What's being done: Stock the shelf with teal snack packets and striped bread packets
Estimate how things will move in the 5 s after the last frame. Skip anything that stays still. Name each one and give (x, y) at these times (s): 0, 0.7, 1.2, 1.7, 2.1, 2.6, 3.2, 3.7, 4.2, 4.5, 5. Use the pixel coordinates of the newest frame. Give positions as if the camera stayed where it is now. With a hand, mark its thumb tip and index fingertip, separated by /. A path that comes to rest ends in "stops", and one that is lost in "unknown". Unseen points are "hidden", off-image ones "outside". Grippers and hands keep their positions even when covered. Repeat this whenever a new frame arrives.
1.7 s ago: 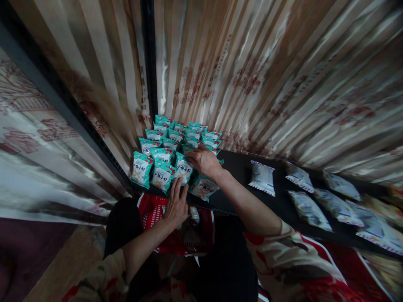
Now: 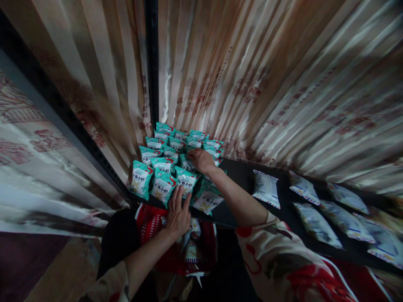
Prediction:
left hand: (184, 209)/(191, 194) (186, 200)/(194, 187) (186, 200)/(194, 186) (186, 198)/(194, 186) (186, 199)/(194, 186) (186, 200)/(194, 186) (187, 199)/(194, 186) (187, 199)/(196, 187) (185, 209)/(195, 197) (179, 242)/(190, 224) (173, 247)/(182, 226)
right hand: (190, 157)/(188, 157) (198, 149)/(194, 146) (196, 146)/(193, 146) (198, 141)/(196, 139) (199, 142)/(198, 142) (195, 143)/(196, 140) (201, 135)/(201, 135) (225, 142)/(222, 140) (236, 236)/(230, 226) (214, 230)/(209, 217) (207, 230)/(205, 216)

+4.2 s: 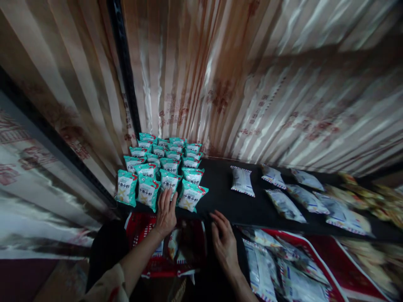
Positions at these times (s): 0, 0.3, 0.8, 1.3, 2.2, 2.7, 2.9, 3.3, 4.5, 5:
left hand: (170, 209)/(176, 195) (166, 242)/(175, 222) (161, 248)/(168, 226) (147, 228)/(150, 208) (146, 224)/(154, 206) (148, 226)/(154, 209) (149, 229)/(155, 210) (159, 226)/(167, 210) (172, 205)/(179, 200) (172, 205)/(177, 203)
right hand: (214, 225)/(210, 217) (195, 223)/(191, 212) (190, 225)/(188, 213) (189, 226)/(187, 219) (187, 224)/(185, 216) (188, 226)/(186, 220) (192, 221)/(192, 213) (189, 211)/(199, 200) (195, 207)/(204, 197) (193, 206)/(202, 196)

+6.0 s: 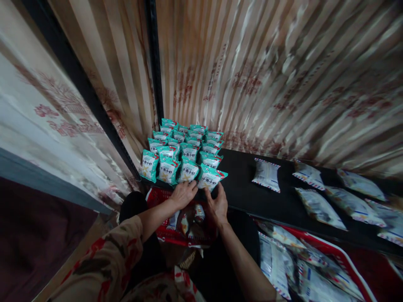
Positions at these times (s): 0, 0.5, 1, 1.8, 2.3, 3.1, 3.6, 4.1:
left hand: (193, 191)/(196, 190) (190, 195)/(196, 191) (194, 201)/(198, 196) (199, 200)/(205, 198) (198, 196)/(208, 194) (200, 198)/(210, 191) (199, 198)/(209, 191) (197, 198)/(209, 196)
right hand: (207, 188)/(216, 181) (206, 189)/(216, 181) (208, 186)/(214, 180) (217, 184)/(221, 174) (226, 173)/(222, 166) (229, 149)/(217, 145) (228, 141)/(217, 139) (245, 176)/(235, 171)

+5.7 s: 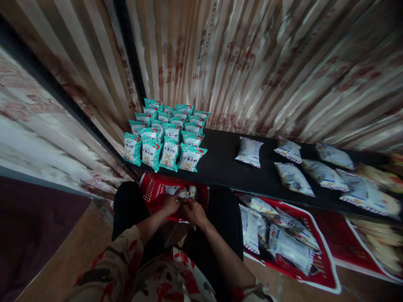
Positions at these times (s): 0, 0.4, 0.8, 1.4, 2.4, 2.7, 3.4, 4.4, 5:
striped bread packet: (183, 195) (185, 192) (187, 192) (193, 198) (229, 197) (228, 184) (237, 174) (226, 136) (216, 129)
right hand: (187, 207)/(183, 202) (186, 203)/(183, 198) (188, 192)/(192, 188) (198, 198)/(199, 192) (252, 192)/(243, 182) (254, 189)/(235, 184) (242, 181)/(235, 177) (225, 140)/(227, 137) (218, 132)/(220, 129)

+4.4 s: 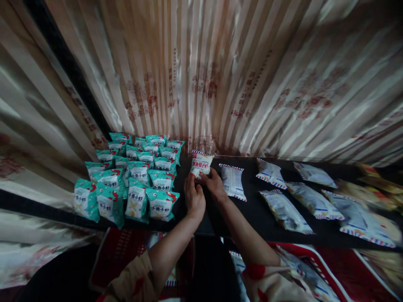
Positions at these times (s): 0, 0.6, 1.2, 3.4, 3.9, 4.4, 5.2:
striped bread packet: (201, 166) (191, 158) stops
striped bread packet: hidden hidden hidden hidden hidden (156, 245) outside
left hand: (198, 187)/(194, 175) (193, 175)/(190, 167) (192, 177)/(190, 169) (160, 242)/(158, 240) unknown
right hand: (200, 171)/(203, 166) (193, 162)/(195, 157) (191, 160)/(194, 155) (168, 248)/(170, 239) (165, 248)/(162, 239) (156, 256)/(150, 250) (148, 288)/outside

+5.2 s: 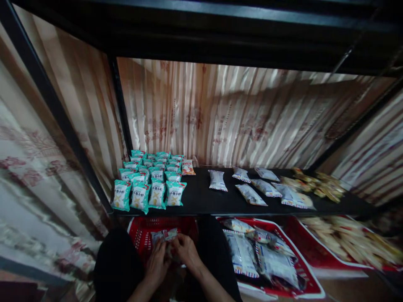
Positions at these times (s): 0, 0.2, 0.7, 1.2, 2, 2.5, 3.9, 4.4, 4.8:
striped bread packet: (169, 247) (169, 247) (185, 229) (198, 207) (197, 181) (191, 172) stops
left hand: (164, 262)/(167, 242) (166, 260)/(166, 245) (182, 235)/(177, 227) (195, 211)/(191, 210) (197, 193)/(192, 184) (193, 183)/(189, 177) (190, 216)/(196, 212) unknown
right hand: (175, 238)/(172, 247) (174, 237)/(171, 246) (203, 217)/(203, 212) (205, 216)/(201, 214) (200, 186)/(200, 186) (194, 177)/(194, 175) (197, 208)/(192, 206) (175, 248)/(170, 245) (174, 244)/(169, 238)

